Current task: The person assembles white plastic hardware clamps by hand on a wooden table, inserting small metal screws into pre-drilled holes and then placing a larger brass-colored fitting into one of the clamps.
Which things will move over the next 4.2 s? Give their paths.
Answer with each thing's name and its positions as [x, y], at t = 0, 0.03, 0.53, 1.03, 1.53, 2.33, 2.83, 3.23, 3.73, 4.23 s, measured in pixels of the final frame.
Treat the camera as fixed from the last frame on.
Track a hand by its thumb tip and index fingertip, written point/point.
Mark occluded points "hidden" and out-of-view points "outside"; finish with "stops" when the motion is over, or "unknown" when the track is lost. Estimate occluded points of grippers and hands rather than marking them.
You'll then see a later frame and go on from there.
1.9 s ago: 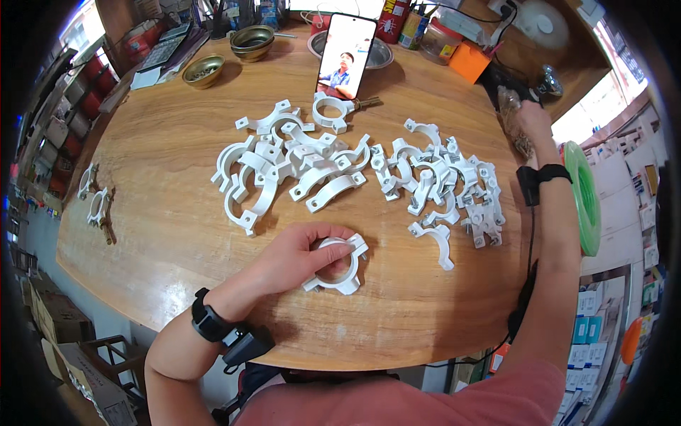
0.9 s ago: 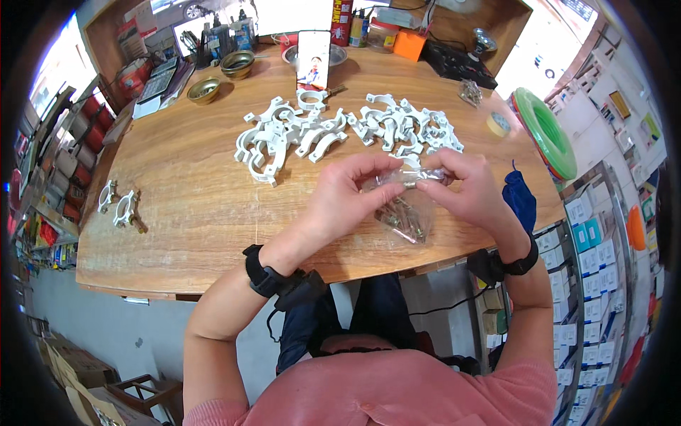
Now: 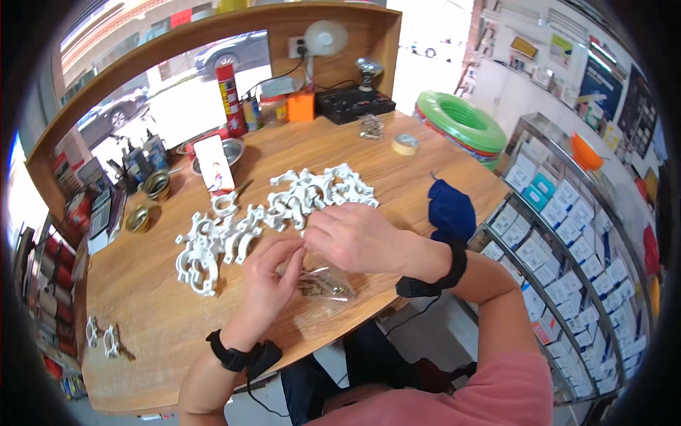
clear plastic bag: [323, 282] [325, 280] [330, 282] [328, 276] [315, 270] [311, 276] [309, 276] [309, 280] [299, 280] [300, 284]
bunch of brass expansion bolts: [322, 285] [324, 284] [327, 283] [328, 279] [316, 271] [310, 276] [311, 277] [310, 281] [303, 281] [305, 285]
left hand: [301, 249]/[302, 241] [301, 249]/[301, 241] [303, 253]/[303, 249] [309, 255]/[305, 250] [280, 244]/[286, 242] [283, 254]/[289, 250] [283, 257]/[290, 257] [278, 260]/[284, 261] [265, 255]/[268, 260] [266, 259]/[274, 265]
right hand: [323, 246]/[325, 241] [322, 246]/[325, 241] [310, 235]/[319, 235] [345, 224]/[349, 226] [399, 208]/[394, 211] [304, 264]/[306, 248] [293, 261]/[298, 247] [293, 263]/[297, 254] [278, 260]/[271, 247] [285, 264]/[284, 256]

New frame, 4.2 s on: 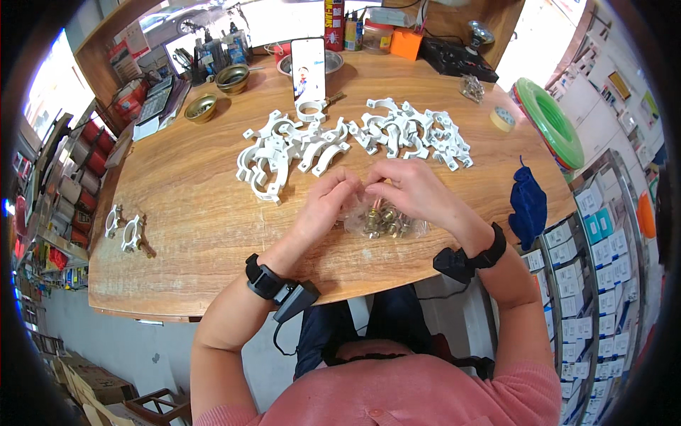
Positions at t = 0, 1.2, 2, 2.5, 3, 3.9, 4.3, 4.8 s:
clear plastic bag: [383, 217] [401, 227] [395, 211] [403, 224] [470, 194] [482, 137] [483, 124] [485, 119]
bunch of brass expansion bolts: [384, 220] [399, 231] [400, 216] [404, 229] [465, 197] [479, 140] [475, 132] [470, 124]
left hand: [353, 180]/[358, 188] [383, 210]/[382, 220] [381, 227]/[375, 204] [393, 255]/[406, 227] [393, 249]/[410, 202] [391, 251]/[403, 207] [392, 256]/[408, 218] [392, 259]/[407, 226]
right hand: [373, 191]/[374, 182] [397, 204]/[398, 198] [407, 191]/[406, 178] [397, 245]/[412, 197] [491, 193]/[486, 185] [482, 125]/[495, 139] [496, 142]/[505, 144] [496, 100]/[503, 110]

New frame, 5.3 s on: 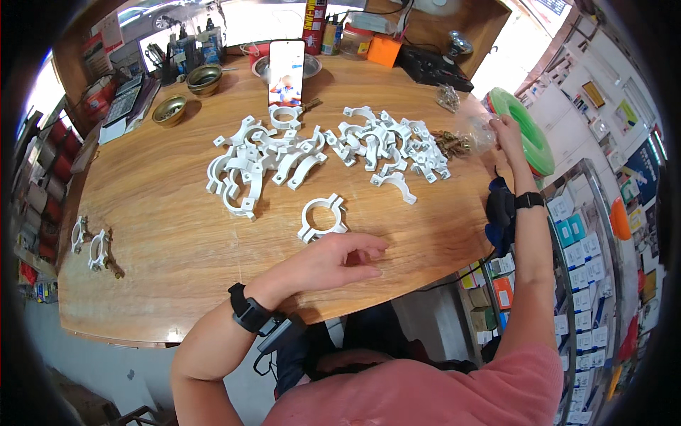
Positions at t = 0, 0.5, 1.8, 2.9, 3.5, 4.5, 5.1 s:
clear plastic bag: [473, 133] [486, 137] [408, 249] [425, 343] [418, 352] [419, 361] [424, 352]
left hand: [374, 274]/[382, 248] [372, 275]/[380, 252] [385, 230]/[385, 207] [428, 302]/[431, 306] [430, 315]/[431, 312] stops
right hand: [492, 119]/[496, 128] [504, 122]/[509, 132] [483, 256]/[479, 242] [442, 346]/[438, 326] [447, 337]/[440, 330] [455, 346]/[442, 338] [455, 346]/[454, 338]

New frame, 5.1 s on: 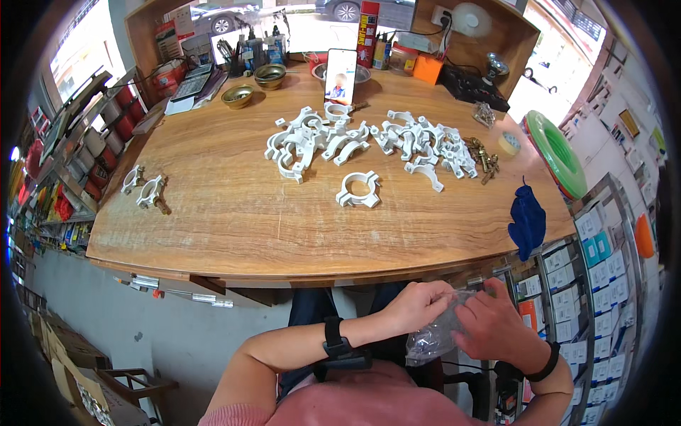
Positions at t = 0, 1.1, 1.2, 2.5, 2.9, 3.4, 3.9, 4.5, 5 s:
white plastic ring pipe clamp: [359, 190] [359, 190] [359, 190] [359, 190] [359, 190] [358, 186] [362, 186] [364, 206] [351, 192]
left hand: [449, 299]/[452, 297] [350, 325]/[352, 315] [342, 328]/[343, 317] [353, 295]/[354, 284] [357, 206]/[355, 195] [351, 181]/[348, 171] [354, 180]/[359, 172] [370, 161]/[376, 183] [356, 143]/[362, 130]

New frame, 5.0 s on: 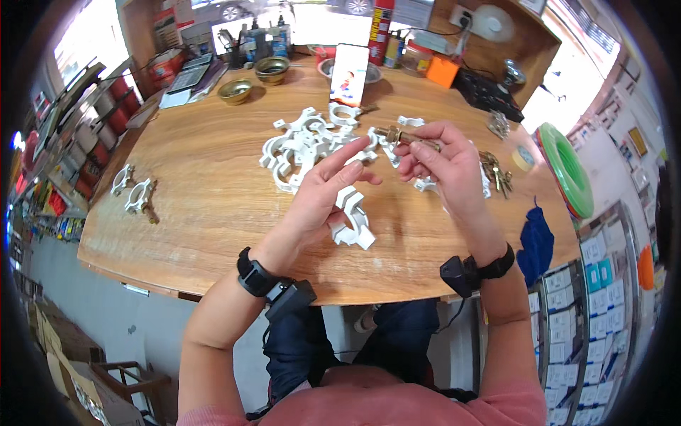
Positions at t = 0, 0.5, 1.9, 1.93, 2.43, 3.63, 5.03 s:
white plastic ring pipe clamp: [351, 218] [344, 210] [331, 176] [330, 173] [313, 165] [308, 179] [311, 174]
single brass expansion bolt: [406, 137] [360, 161] [378, 145] [376, 150] [372, 158] [364, 168] [363, 161]
left hand: [360, 164]/[367, 146] [337, 158]/[351, 150] [320, 143]/[332, 142] [318, 140]/[331, 140] [322, 151]/[326, 140] [315, 159]/[323, 150] [317, 155]/[330, 153]
right hand: [418, 143]/[413, 134] [385, 175]/[381, 157] [403, 153]/[392, 154] [404, 156]/[393, 155] [394, 167]/[392, 159] [379, 164]/[375, 159] [383, 156]/[378, 159]

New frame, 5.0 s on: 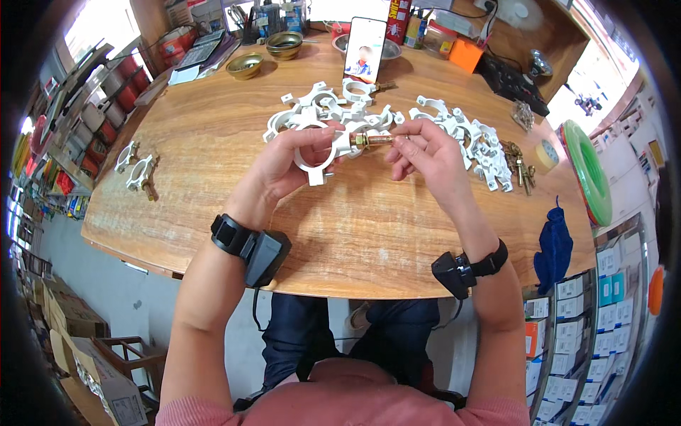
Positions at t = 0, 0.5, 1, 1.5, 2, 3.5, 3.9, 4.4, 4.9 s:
right hand: [398, 135]/[393, 139] [399, 138]/[394, 140] [396, 139]/[392, 139] [385, 148]/[383, 142] [395, 139]/[390, 150] [397, 142]/[393, 145] [397, 142]/[393, 152] [392, 146]/[392, 147] [388, 148]/[390, 153]

